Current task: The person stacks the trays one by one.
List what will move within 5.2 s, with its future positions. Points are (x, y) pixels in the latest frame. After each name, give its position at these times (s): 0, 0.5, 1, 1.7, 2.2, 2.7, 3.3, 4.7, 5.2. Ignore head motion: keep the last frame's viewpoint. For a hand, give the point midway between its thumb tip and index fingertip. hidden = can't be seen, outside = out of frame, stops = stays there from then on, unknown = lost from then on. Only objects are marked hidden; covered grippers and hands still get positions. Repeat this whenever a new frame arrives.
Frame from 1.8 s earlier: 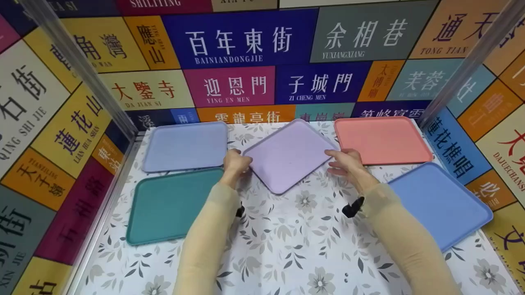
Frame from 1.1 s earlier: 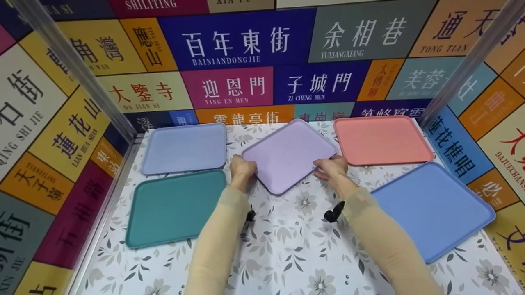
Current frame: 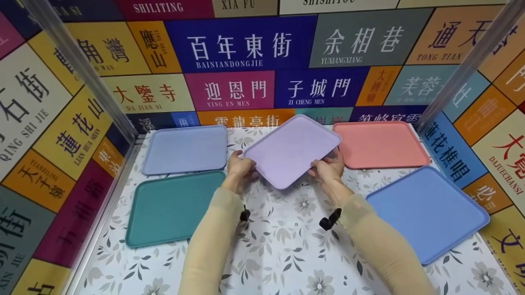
lilac purple tray: (291, 151) (294, 149) (287, 152) (284, 147) (283, 154) (282, 157) stops
left hand: (253, 155) (259, 141) (263, 141) (259, 143) (258, 152) (257, 156) (258, 157) (214, 158) (161, 176)
right hand: (327, 153) (333, 147) (329, 142) (322, 138) (317, 148) (314, 150) (317, 152) (289, 158) (258, 176)

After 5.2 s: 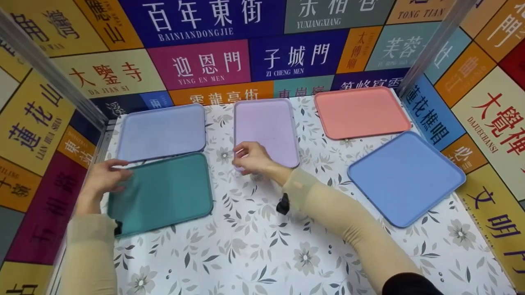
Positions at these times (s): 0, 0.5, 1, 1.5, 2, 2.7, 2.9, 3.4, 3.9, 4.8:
teal green tray: (161, 193) (161, 193) (160, 195) (160, 195) (158, 193) (165, 178) (167, 172) (171, 163) (170, 147) (191, 131)
left hand: (136, 164) (117, 183) (117, 187) (117, 188) (116, 187) (121, 172) (124, 165) (124, 156) (125, 149) (153, 146)
right hand: (239, 154) (217, 167) (208, 170) (210, 172) (213, 172) (219, 155) (222, 148) (227, 139) (232, 132) (222, 134)

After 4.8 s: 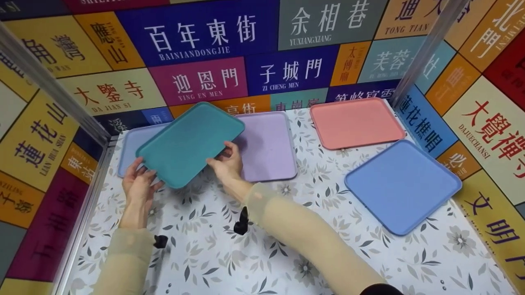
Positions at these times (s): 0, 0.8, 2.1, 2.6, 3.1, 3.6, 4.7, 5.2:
teal green tray: (190, 144) (198, 143) (195, 159) (198, 161) (214, 155) (233, 147) (264, 142) (263, 145)
left hand: (153, 160) (162, 158) (171, 146) (175, 152) (187, 149) (205, 143) (236, 143) (237, 144)
right hand: (221, 147) (231, 146) (236, 152) (240, 150) (252, 141) (270, 133) (298, 131) (298, 134)

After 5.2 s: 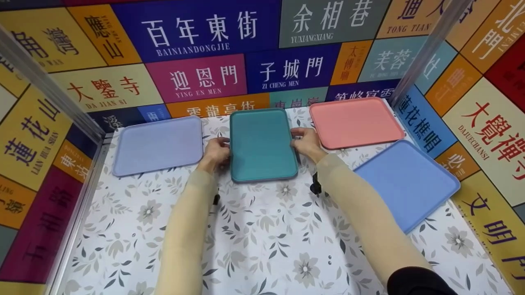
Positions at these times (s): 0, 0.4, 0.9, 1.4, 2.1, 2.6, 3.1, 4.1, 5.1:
left hand: (236, 143) (235, 142) (238, 142) (246, 141) (283, 142) (311, 150) (334, 157) (359, 171) (358, 165)
right hand: (297, 133) (296, 135) (296, 140) (300, 142) (335, 139) (373, 142) (410, 154) (451, 183) (456, 184)

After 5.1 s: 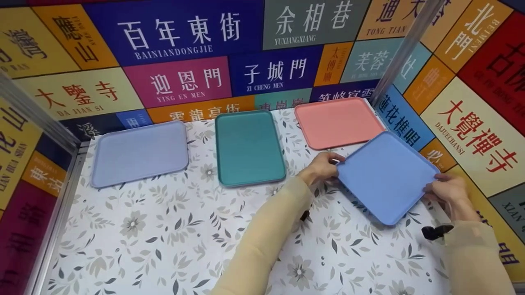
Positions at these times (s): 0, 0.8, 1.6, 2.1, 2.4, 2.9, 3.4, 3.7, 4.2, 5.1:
blue tray: (387, 176) (378, 146) (356, 147) (339, 141) (333, 138) (312, 132) (291, 133) (279, 135) (259, 139) (249, 146)
left hand: (345, 164) (333, 143) (322, 133) (310, 129) (303, 129) (286, 129) (265, 134) (253, 139) (233, 146) (221, 151)
right hand: (436, 178) (415, 150) (400, 144) (380, 134) (372, 130) (350, 133) (329, 131) (316, 130) (295, 134) (283, 142)

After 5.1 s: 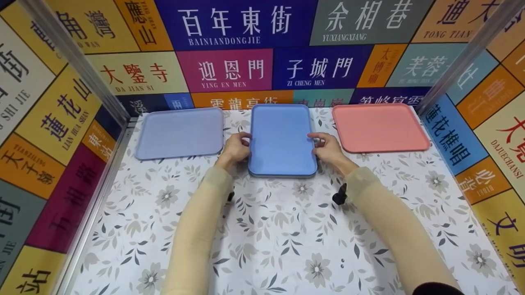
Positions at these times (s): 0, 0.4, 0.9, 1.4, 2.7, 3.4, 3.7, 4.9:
left hand: (255, 141) (255, 143) (251, 140) (230, 133) (150, 141) (143, 143) (143, 146) (151, 130)
right hand: (316, 140) (317, 140) (313, 135) (294, 131) (239, 133) (224, 137) (225, 137) (240, 124)

